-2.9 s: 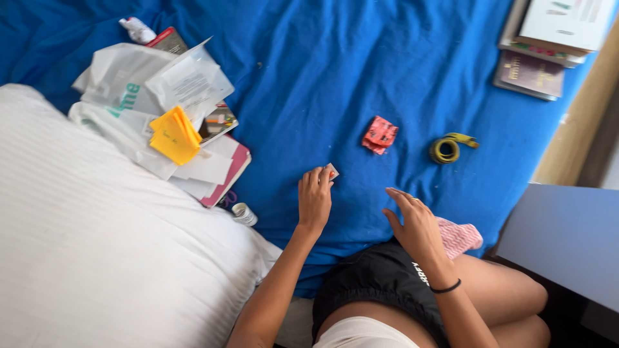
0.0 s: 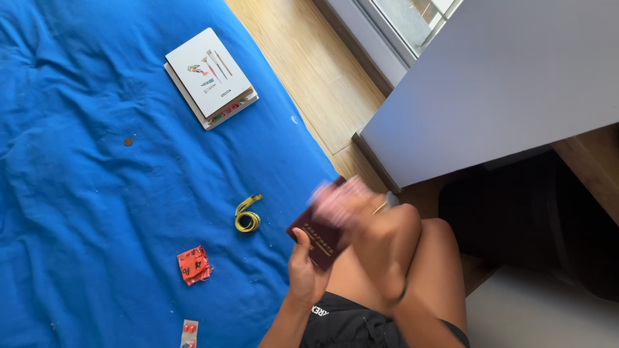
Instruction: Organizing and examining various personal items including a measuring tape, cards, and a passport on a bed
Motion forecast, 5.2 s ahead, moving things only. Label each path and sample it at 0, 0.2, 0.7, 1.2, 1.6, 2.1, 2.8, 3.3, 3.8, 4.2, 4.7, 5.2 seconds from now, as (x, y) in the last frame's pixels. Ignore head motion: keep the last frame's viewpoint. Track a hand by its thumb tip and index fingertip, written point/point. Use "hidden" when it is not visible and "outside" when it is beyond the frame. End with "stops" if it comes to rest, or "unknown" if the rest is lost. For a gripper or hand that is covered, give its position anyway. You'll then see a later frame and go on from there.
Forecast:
burgundy passport: (319, 230) (327, 232) (331, 234) (338, 235) (336, 230) (328, 228) (324, 232) (326, 237) (325, 232) (326, 232) (331, 230) (327, 233)
pink patterned cloth: (340, 201) (349, 197) (362, 203) (366, 203) (382, 190) (334, 216) (340, 215) (339, 218) (342, 205) (337, 213) (348, 201) (337, 210)
left hand: (298, 228)/(319, 217) (299, 232)/(322, 211) (304, 234)/(326, 214) (314, 238)/(329, 216) (309, 237)/(324, 216) (304, 232)/(321, 211) (304, 233)/(320, 215) (306, 234)/(324, 216) (304, 230)/(322, 214) (306, 230)/(322, 215) stops
right hand: (346, 217)/(339, 210) (338, 229)/(334, 223) (346, 225)/(361, 193) (345, 225)/(356, 180) (373, 196)/(389, 178) (336, 225)/(334, 224) (337, 221)/(336, 217) (332, 229)/(333, 227) (335, 224)/(335, 221) (332, 220)/(333, 221) (346, 212)/(346, 208) (345, 206)/(343, 208)

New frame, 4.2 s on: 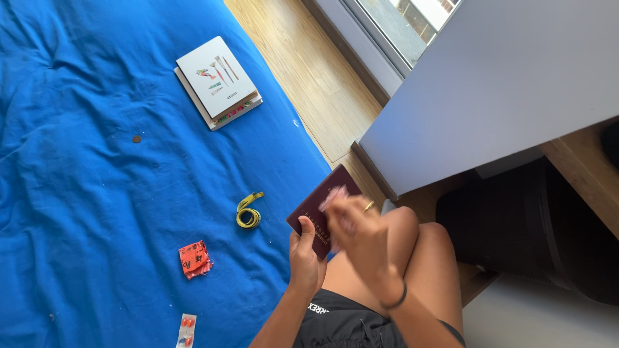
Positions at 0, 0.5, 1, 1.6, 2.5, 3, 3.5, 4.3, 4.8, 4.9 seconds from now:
burgundy passport: (325, 211) (329, 211) (326, 214) (322, 218) (320, 219) (327, 225) (340, 204) (324, 219) stops
pink patterned cloth: (336, 202) (346, 192) (335, 200) (337, 196) (330, 203) (358, 200) (303, 212) (327, 221) (333, 221) (344, 201)
left hand: (305, 216)/(321, 205) (308, 218)/(320, 207) (308, 220)/(319, 214) (302, 224)/(312, 219) (297, 223)/(309, 215) (309, 222)/(319, 197) (293, 220)/(313, 198) (289, 227)/(317, 209) (295, 222)/(320, 207) (296, 222)/(321, 207)
right hand: (331, 204)/(331, 204) (344, 199)/(344, 195) (343, 194)/(341, 195) (334, 208)/(333, 202) (322, 212)/(323, 209) (357, 202)/(356, 195) (359, 176)/(348, 160) (331, 224)/(318, 226) (335, 222)/(326, 225) (337, 214)/(331, 220)

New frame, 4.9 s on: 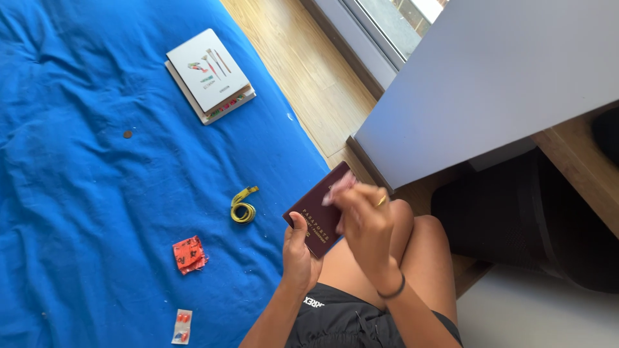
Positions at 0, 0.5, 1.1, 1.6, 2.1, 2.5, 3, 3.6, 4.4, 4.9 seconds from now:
burgundy passport: (322, 209) (324, 209) (316, 214) (310, 214) (320, 212) (322, 238) (310, 228) (280, 210) (312, 233) (325, 234)
pink patterned cloth: (339, 189) (337, 195) (328, 180) (358, 219) (307, 232) (361, 184) (361, 182) (290, 251) (280, 251) (280, 251)
left hand: (292, 212)/(317, 198) (295, 209)/(322, 199) (288, 209)/(314, 203) (283, 203)/(297, 202) (289, 226)/(329, 212) (308, 248)/(327, 220) (275, 227)/(322, 210) (247, 226)/(295, 199) (313, 263)/(303, 229) (322, 242)/(323, 232)
right hand: (332, 202)/(327, 208) (336, 204)/(329, 213) (330, 199)/(322, 191) (340, 204)/(339, 186) (314, 248)/(302, 231) (360, 176)/(349, 166) (355, 163)/(347, 166) (294, 257)/(282, 246) (333, 239)/(326, 230) (377, 235)/(399, 190)

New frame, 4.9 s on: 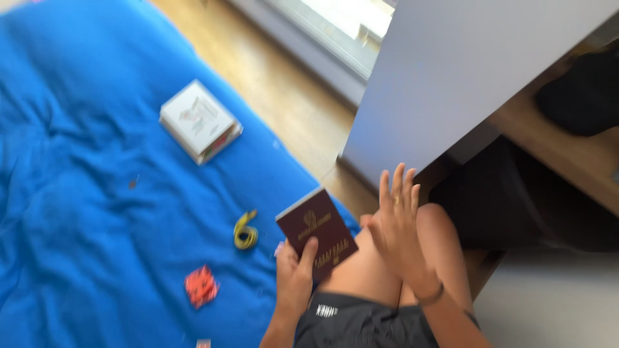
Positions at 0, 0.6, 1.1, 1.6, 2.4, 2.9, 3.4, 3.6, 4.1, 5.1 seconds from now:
burgundy passport: (317, 233) (445, 195) outside outside outside outside outside outside hidden hidden
left hand: (315, 238)/(315, 232) (443, 197)/(439, 185) outside outside outside outside outside outside outside (418, 62)/(420, 91)
right hand: (360, 221)/(371, 179) outside/(603, 157) outside outside outside outside outside outside outside (499, 35)/(469, 39)

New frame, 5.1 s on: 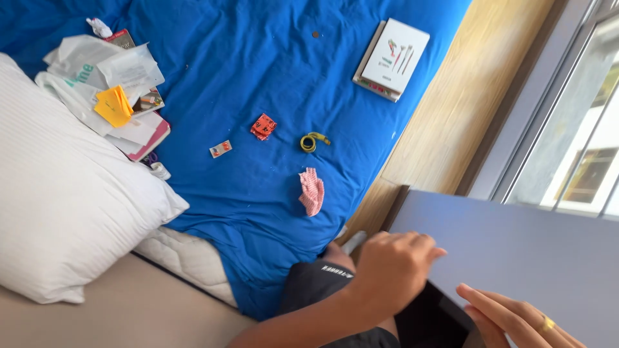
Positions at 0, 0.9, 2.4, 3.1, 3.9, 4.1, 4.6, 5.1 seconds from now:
small brown coin: (316, 35) (316, 35) (297, 80) (373, 239) outside outside outside outside
left hand: (443, 251)/(423, 257) (351, 105)/(351, 110) (294, 97)/(295, 95) (361, 233)/(366, 230) outside outside outside outside
right hand: (476, 305)/(463, 284) (371, 98)/(365, 92) (296, 76)/(295, 74) (377, 244)/(376, 235) outside outside outside outside

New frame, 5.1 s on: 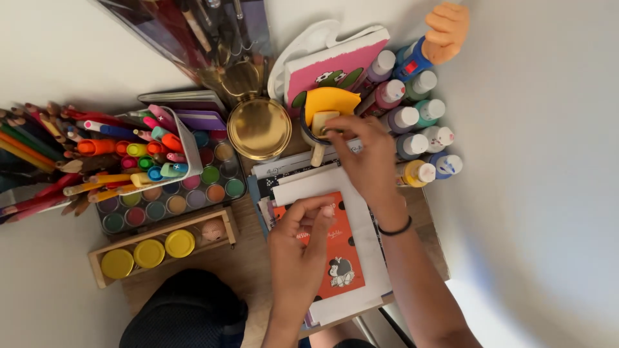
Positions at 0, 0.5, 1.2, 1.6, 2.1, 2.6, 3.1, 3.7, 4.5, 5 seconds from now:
left hand: (327, 209)/(337, 206) outside outside outside outside outside outside outside outside outside
right hand: (333, 135)/(331, 126) (392, 343)/(395, 333) unknown

